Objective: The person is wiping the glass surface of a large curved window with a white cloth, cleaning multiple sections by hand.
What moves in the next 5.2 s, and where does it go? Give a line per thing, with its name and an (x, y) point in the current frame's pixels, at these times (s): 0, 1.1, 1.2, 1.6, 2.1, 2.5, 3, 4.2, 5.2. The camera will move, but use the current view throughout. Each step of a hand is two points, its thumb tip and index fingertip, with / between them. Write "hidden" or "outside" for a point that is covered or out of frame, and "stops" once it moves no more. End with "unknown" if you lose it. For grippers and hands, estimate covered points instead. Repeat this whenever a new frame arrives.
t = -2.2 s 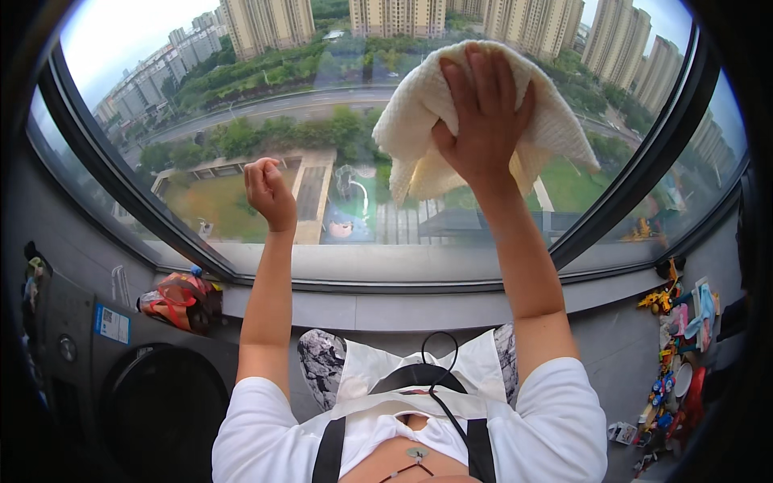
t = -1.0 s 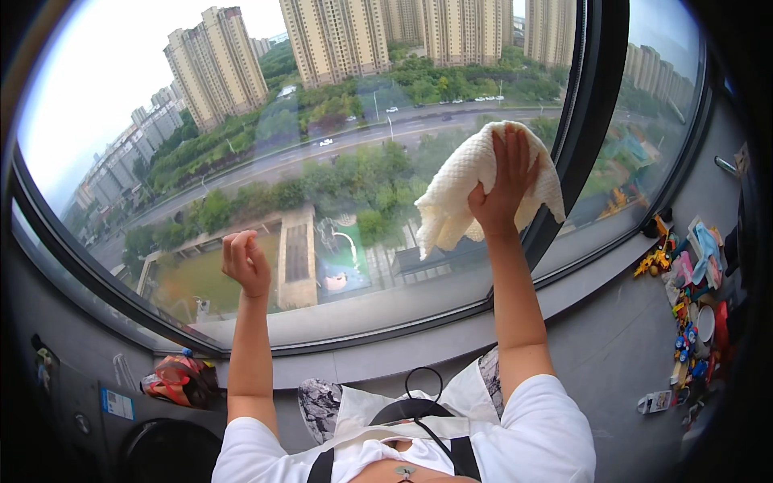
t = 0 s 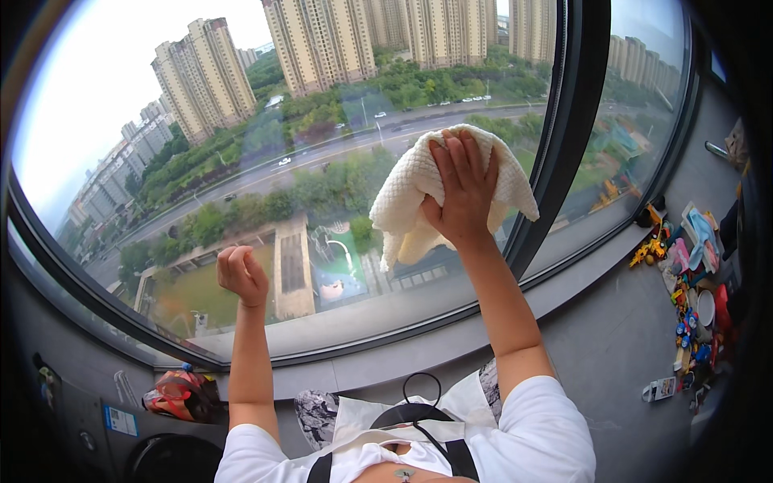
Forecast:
white textured cloth: (449, 188) (461, 200) (461, 192) (477, 220) (480, 180) (480, 135) (516, 118) (476, 286) (487, 255)
left hand: (245, 252)/(247, 247) (242, 251)/(243, 248) (241, 252)/(241, 249) (239, 251)/(241, 248) (238, 254)/(239, 252) (239, 253)/(240, 250) (236, 253)/(237, 250) (336, 306)/(340, 303) (336, 305)/(340, 303)
right hand: (427, 187)/(433, 145) (434, 200)/(439, 160) (432, 192)/(437, 150) (461, 220)/(456, 191) (464, 179)/(464, 136) (460, 122)/(473, 79) (510, 99)/(525, 50) (474, 284)/(490, 266) (489, 246)/(507, 220)

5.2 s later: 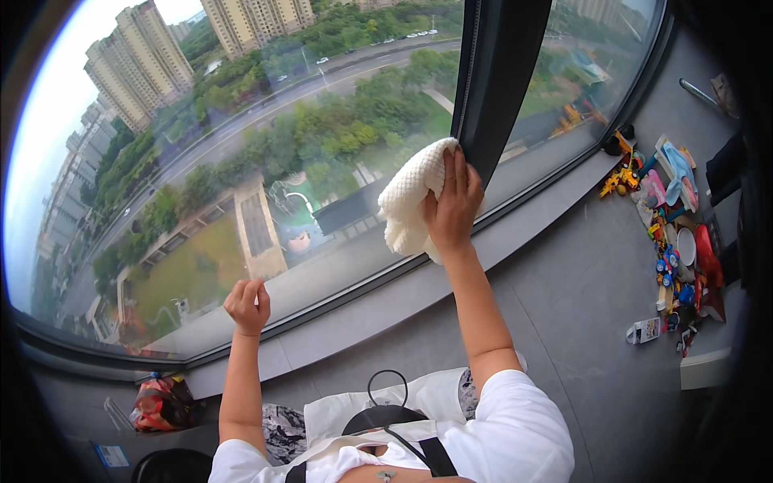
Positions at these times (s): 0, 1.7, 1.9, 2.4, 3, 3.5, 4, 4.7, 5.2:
white textured cloth: (425, 199) (254, 263) (333, 229) (409, 196) (193, 256) (198, 266) (164, 245) (169, 297) (306, 278)
left hand: (257, 284)/(260, 282) (169, 302)/(176, 296) (169, 302)/(176, 299) (171, 300)/(178, 296) (158, 317)/(165, 313) (152, 306)/(161, 301) (155, 307)/(163, 303) (152, 332)/(157, 326) (155, 312)/(164, 307)
right hand: (427, 188)/(447, 152) (226, 270)/(203, 257) (302, 233)/(287, 227) (395, 197)/(414, 147) (180, 271)/(151, 250) (197, 275)/(159, 261) (156, 258)/(128, 219) (165, 304)/(136, 304) (292, 277)/(268, 282)

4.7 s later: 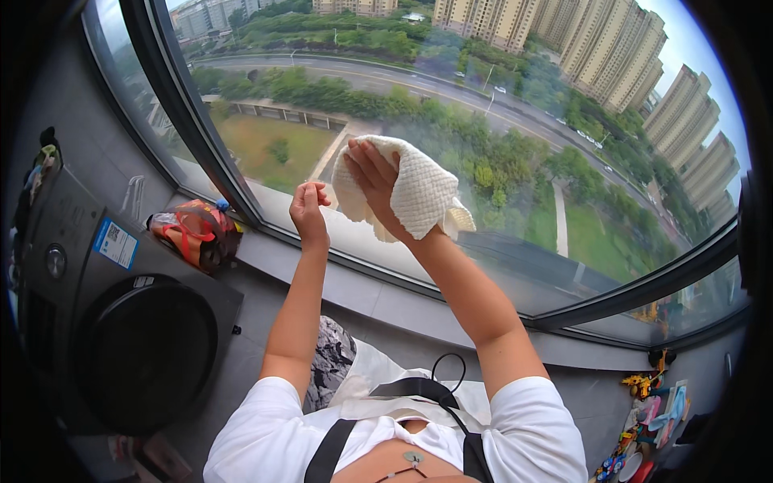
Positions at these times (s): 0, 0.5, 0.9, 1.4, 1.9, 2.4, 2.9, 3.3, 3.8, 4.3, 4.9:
white textured cloth: (399, 187) (478, 270) (514, 273) (415, 252) (436, 258) (527, 276) (552, 284) (586, 267) (589, 291) (525, 302) (505, 294)
left hand: (311, 184)/(322, 185) (345, 176)/(356, 182) (347, 174)/(356, 182) (346, 174)/(355, 179) (338, 172)/(347, 178) (342, 184)/(348, 189) (421, 207)/(423, 209) (414, 200)/(416, 207) (402, 196)/(404, 206) (408, 202)/(409, 210) (435, 244)/(435, 250)
right hand: (378, 185)/(355, 157) (465, 260)/(450, 247) (504, 261)/(501, 246) (395, 242)/(380, 226) (423, 244)/(404, 230) (507, 267)/(522, 251) (542, 269)/(565, 262) (573, 253)/(591, 240) (579, 287)/(600, 272) (510, 294)/(531, 284) (494, 288)/(501, 276)

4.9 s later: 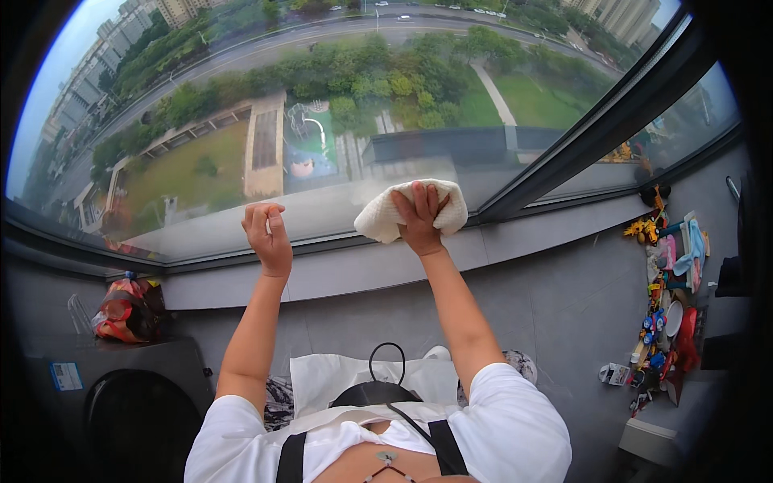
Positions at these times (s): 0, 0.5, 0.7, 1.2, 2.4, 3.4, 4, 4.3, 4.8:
white textured cloth: (411, 209) (489, 201) (469, 214) (436, 223) (374, 223) (216, 192) (199, 227) (213, 223) (220, 192)
left hand: (269, 207)/(276, 212) (289, 216)/(294, 218) (296, 219)/(299, 221) (270, 249)/(275, 250) (213, 239)/(217, 236) (105, 213)/(110, 205) (71, 206)/(74, 193) (76, 204)/(79, 193) (66, 211)/(69, 204)
right hand: (396, 208)/(389, 192) (483, 184)/(529, 179) (471, 197)/(511, 195) (446, 208)/(459, 205) (385, 208)/(389, 192) (217, 197)/(187, 194) (193, 222)/(171, 220) (206, 219)/(178, 214) (205, 199)/(182, 202)

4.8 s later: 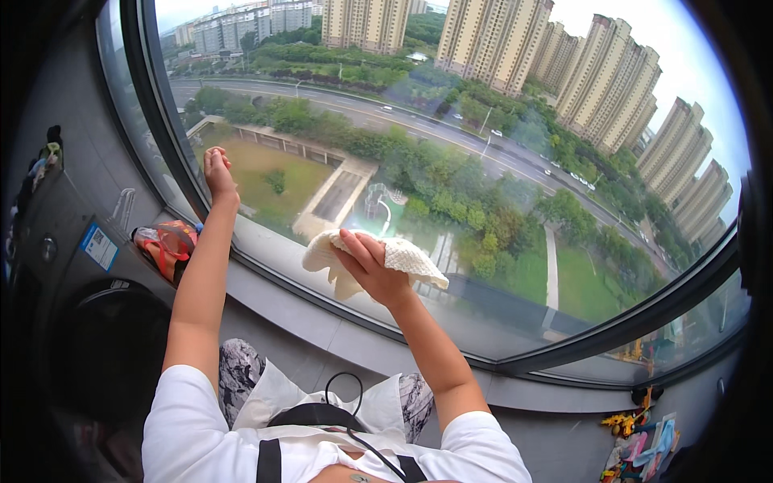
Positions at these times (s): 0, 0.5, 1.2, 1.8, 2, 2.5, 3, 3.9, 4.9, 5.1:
white textured cloth: (368, 261) (373, 265) (302, 152) (235, 122) (203, 83) (190, 90) (207, 179) (202, 192) (244, 252) (235, 236)
left hand: (214, 150)/(222, 149) (216, 151)/(224, 152) (220, 146)/(228, 147) (180, 131)/(177, 129) (180, 128)/(177, 129) (157, 134)/(171, 129) (158, 201)/(169, 200) (182, 245)/(181, 238) (192, 258)/(193, 252) (192, 257)/(193, 252)
right hand: (353, 256)/(340, 248) (356, 259)/(349, 254) (301, 141)/(339, 106) (246, 105)/(230, 86) (201, 69)/(187, 60) (183, 83)/(165, 70) (197, 181)/(190, 173) (190, 194)/(179, 182) (237, 251)/(233, 242) (223, 230)/(218, 221)

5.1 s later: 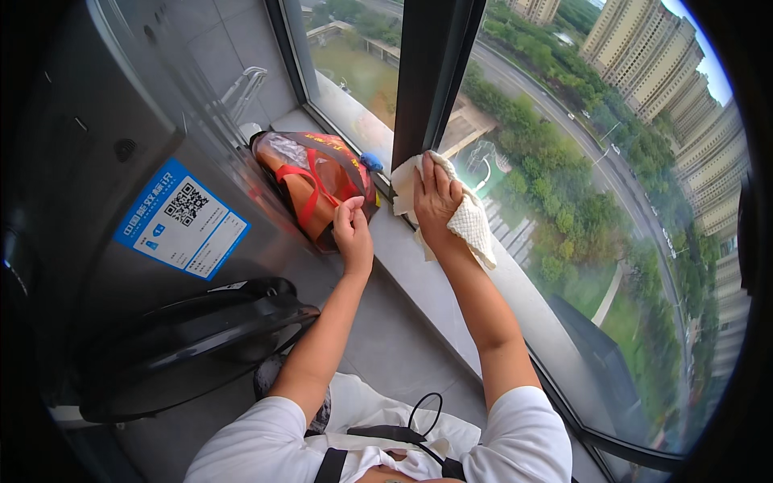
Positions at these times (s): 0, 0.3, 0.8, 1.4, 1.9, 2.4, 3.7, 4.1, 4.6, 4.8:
white textured cloth: (442, 205) (447, 239) (490, 177) (487, 267) (540, 187) (525, 246) (437, 235) (425, 257) (495, 360) (521, 389)
left hand: (356, 208)/(359, 201) (357, 210)/(359, 203) (364, 196)/(367, 189) (362, 215)/(364, 209) (383, 181)/(385, 174) (401, 145)/(398, 137) (408, 157)/(406, 151) (408, 151)/(401, 148) stops
right hand: (424, 188)/(421, 171) (426, 226)/(423, 214) (478, 164)/(471, 134) (469, 254)/(461, 239) (534, 173)/(531, 138) (530, 246)/(532, 221) (418, 223)/(414, 206) (409, 241)/(408, 230) (506, 349)/(507, 339) (537, 383)/(536, 381)

